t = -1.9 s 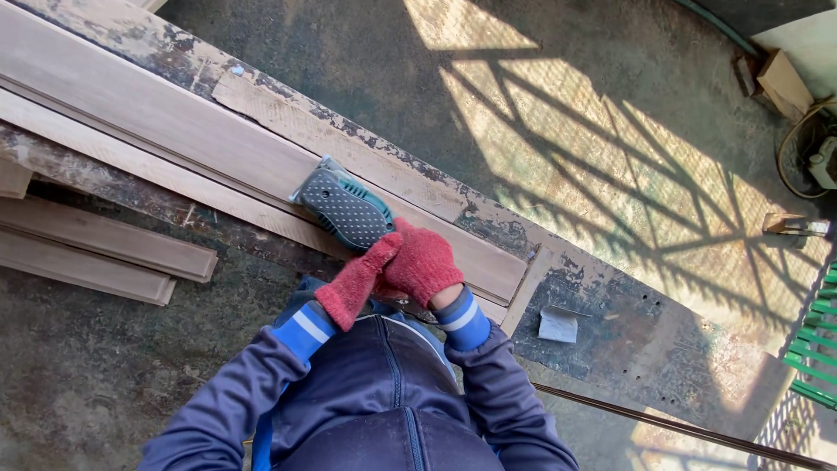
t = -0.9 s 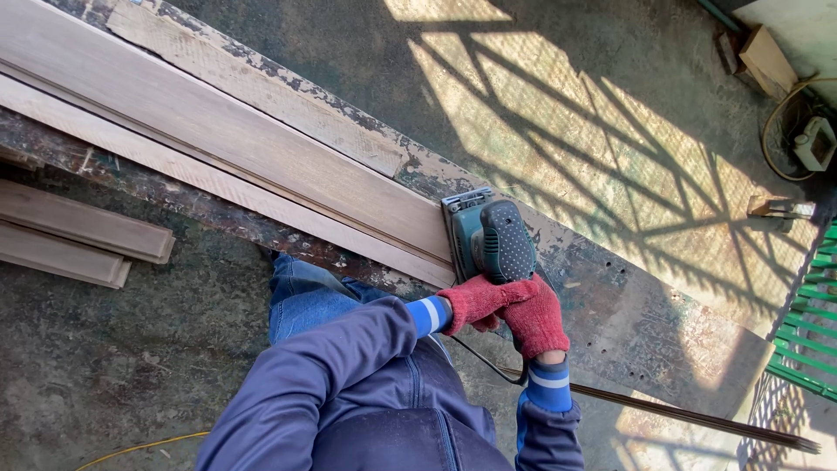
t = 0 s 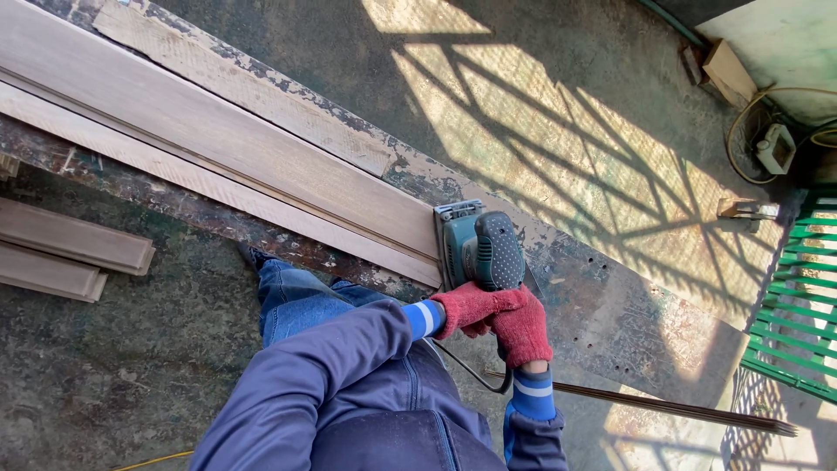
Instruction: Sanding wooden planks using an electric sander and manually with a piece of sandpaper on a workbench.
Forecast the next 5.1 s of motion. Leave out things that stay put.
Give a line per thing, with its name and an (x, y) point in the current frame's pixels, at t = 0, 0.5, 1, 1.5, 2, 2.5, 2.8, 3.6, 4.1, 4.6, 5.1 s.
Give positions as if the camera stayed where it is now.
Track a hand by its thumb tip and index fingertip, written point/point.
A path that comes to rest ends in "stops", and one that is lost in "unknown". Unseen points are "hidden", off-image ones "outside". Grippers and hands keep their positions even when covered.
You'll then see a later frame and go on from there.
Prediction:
teal electric sander: (481, 249) (583, 311) (616, 328) (615, 245) stops
small pale blue sandpaper piece: (516, 288) (516, 288) (516, 288) (523, 284) (401, 223) (462, 232) (319, 203) (488, 252) (489, 260) (497, 258) (445, 233)
left hand: (521, 299)/(500, 318) (558, 370)/(547, 355) (321, 240)/(327, 247) (340, 238)/(349, 238) (156, 135)/(162, 135) (192, 61)/(156, 19) (205, 56)/(169, 13) (204, 69)/(171, 30) (194, 76)/(161, 39) (186, 63)/(156, 22) (190, 67)/(160, 28)
right hand: (493, 309)/(500, 302) (569, 360)/(573, 348) (592, 351)/(606, 359) (497, 293)/(530, 270) (362, 221)/(402, 197) (430, 195)/(458, 184) (275, 181)/(294, 148) (443, 214)/(471, 202) (443, 223)/(470, 210) (465, 232)/(499, 224) (426, 216)/(442, 200)

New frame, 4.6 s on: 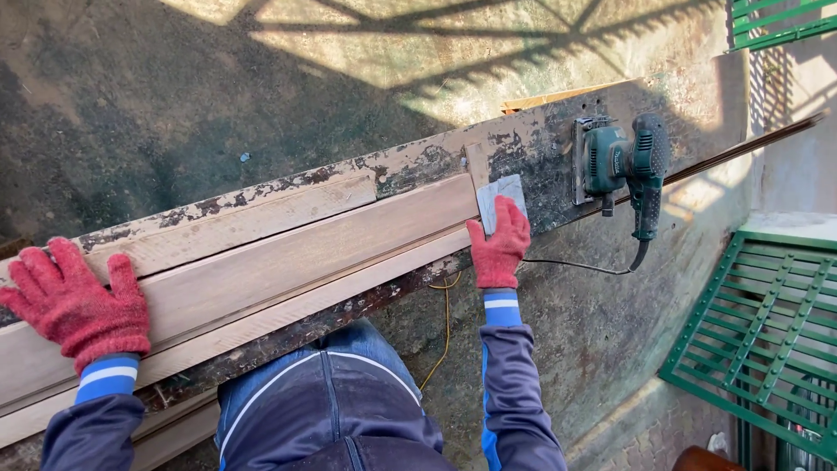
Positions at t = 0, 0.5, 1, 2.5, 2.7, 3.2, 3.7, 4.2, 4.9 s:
small pale blue sandpaper piece: (501, 204) (441, 208) (465, 199) (364, 236) (469, 192) (411, 209) (275, 274) (250, 282) (402, 200)
left hand: (119, 257)/(54, 241) (124, 255)/(61, 240) (125, 258)/(63, 244) (109, 274)/(51, 260) (114, 275)/(54, 264) (103, 266)/(39, 253) (83, 265)/(29, 248) (154, 262)/(87, 237) (168, 258)/(105, 237)
right hand: (471, 223)/(498, 198) (426, 226)/(434, 206) (457, 210)/(464, 197) (371, 250)/(368, 229) (468, 205)/(475, 188) (408, 228)/(409, 209) (269, 311)/(250, 280) (227, 330)/(218, 288) (383, 220)/(387, 193)

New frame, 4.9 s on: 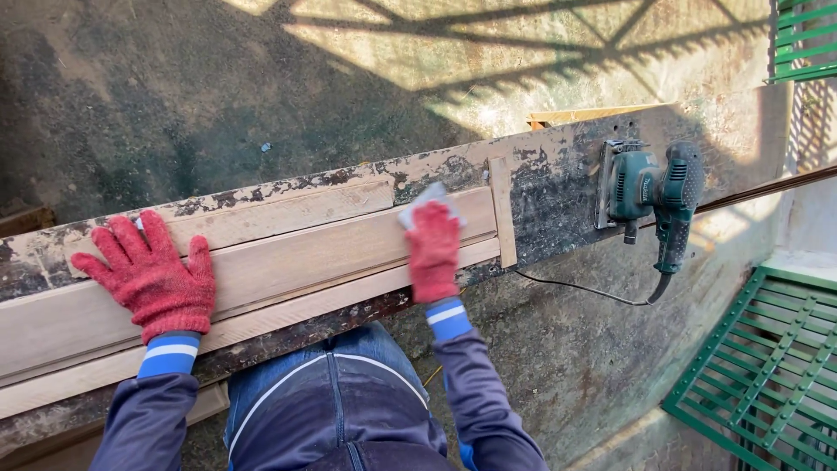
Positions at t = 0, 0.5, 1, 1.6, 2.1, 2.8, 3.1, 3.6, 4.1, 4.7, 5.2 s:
small pale blue sandpaper piece: (430, 211) (492, 223) (500, 213) (498, 211) (500, 204) (504, 220) (501, 195) (504, 198) (507, 191) (516, 221) (505, 190)
left hand: (201, 241)/(143, 211) (201, 234)/(143, 203) (204, 237)/(146, 202) (199, 237)/(146, 199) (202, 237)/(147, 205) (199, 239)/(141, 208) (202, 236)/(145, 201) (202, 234)/(146, 199) (204, 230)/(151, 194) (208, 237)/(154, 205) (212, 246)/(156, 217)
right hand: (413, 229)/(421, 203) (469, 229)/(476, 220) (481, 222)/(493, 203) (479, 223)/(488, 204) (479, 216)/(490, 196) (484, 236)/(490, 215) (479, 212)/(489, 191) (483, 210)/(494, 192) (484, 205)/(498, 186) (499, 235)/(501, 219) (484, 204)/(492, 186)

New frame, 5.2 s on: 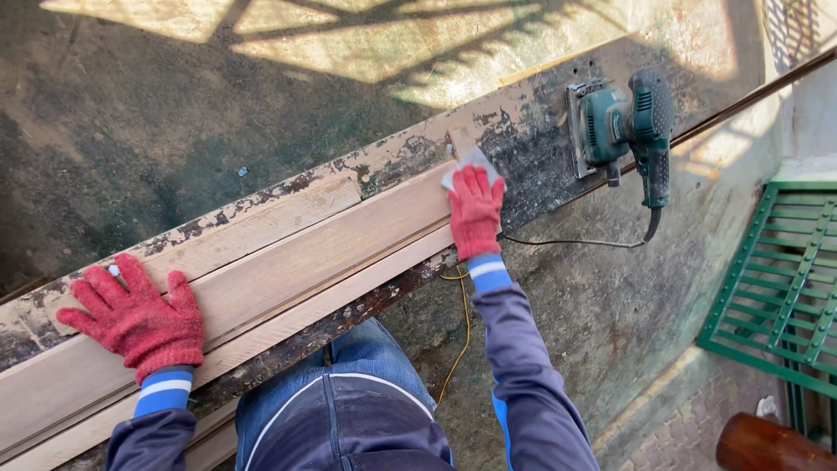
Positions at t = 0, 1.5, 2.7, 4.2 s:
small pale blue sandpaper piece: (471, 171) (348, 245) (263, 243) (97, 307)
left hand: (178, 277)/(117, 257) outside outside outside
right hand: (452, 189)/(457, 170) (331, 248)/(345, 228) (213, 259)/(241, 220) (81, 317)/(86, 269)

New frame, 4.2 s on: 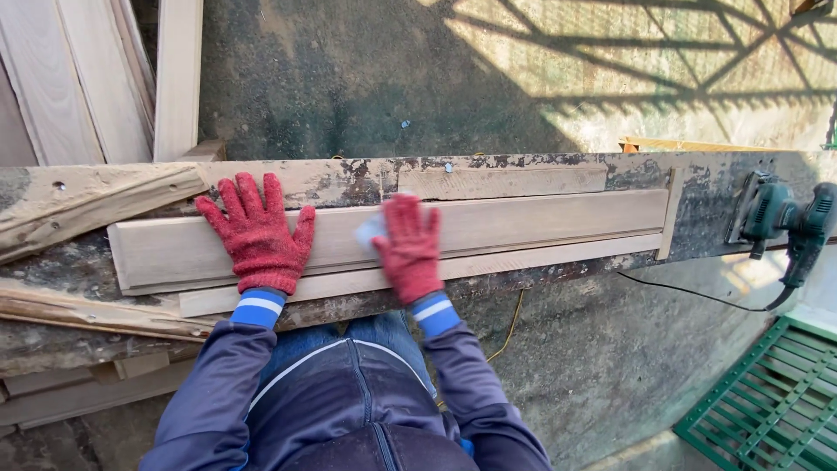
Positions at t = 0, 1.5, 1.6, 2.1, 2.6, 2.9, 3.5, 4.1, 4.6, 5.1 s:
small pale blue sandpaper piece: (383, 233) (371, 221) (328, 231) (291, 225) (315, 259) (137, 263) (287, 264) (225, 270) (168, 269) (224, 247)
left hand: (312, 209)/(271, 177) (304, 208)/(270, 170) (289, 216)/(259, 179) (119, 241)/(111, 222) (130, 254)/(133, 251) (129, 248)/(124, 242) (102, 272)/(110, 261) (114, 271)/(116, 261) (111, 270)/(108, 258) (102, 268)/(102, 254)
right hand: (368, 237)/(385, 200) (356, 224)/(386, 192) (312, 245)/(327, 205) (278, 235)/(295, 189) (309, 281)/(305, 238) (145, 290)/(114, 247) (285, 283)/(276, 243) (222, 286)/(212, 245) (168, 293)/(157, 251) (215, 258)/(204, 218)

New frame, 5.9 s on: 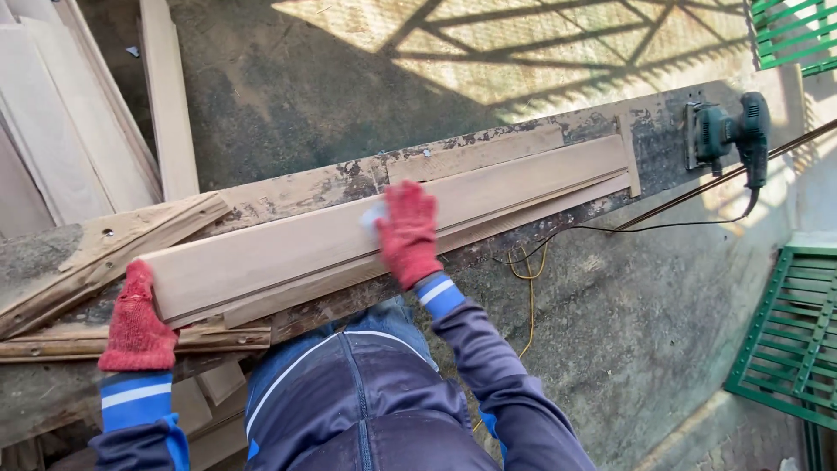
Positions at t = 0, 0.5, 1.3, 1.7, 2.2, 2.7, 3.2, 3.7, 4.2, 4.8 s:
small pale blue sandpaper piece: (385, 213) (438, 206) (286, 288) (245, 311) (222, 315) (262, 304) (404, 240) (383, 244) (474, 200) (423, 222)
long pale grooved wooden plank: (399, 225) (418, 227) (423, 244) (414, 251) (422, 251) (418, 249) (411, 249) (422, 239) stops
left hand: (170, 318)/(152, 260) (185, 358)/(153, 303) (193, 356)/(206, 361) (184, 364)/(193, 357) (189, 363)/(194, 358) (190, 358)/(197, 355) (180, 368)/(179, 366) (298, 252)/(257, 226) (299, 256)/(260, 233) (301, 255)/(264, 231)
right hand: (380, 220)/(391, 184) (430, 213)/(441, 183) (284, 314)/(270, 281) (243, 348)/(224, 312) (214, 349)/(191, 317) (256, 328)/(233, 298) (396, 253)/(394, 218) (372, 260)/(370, 222) (470, 206)/(485, 179) (416, 235)/(416, 196)

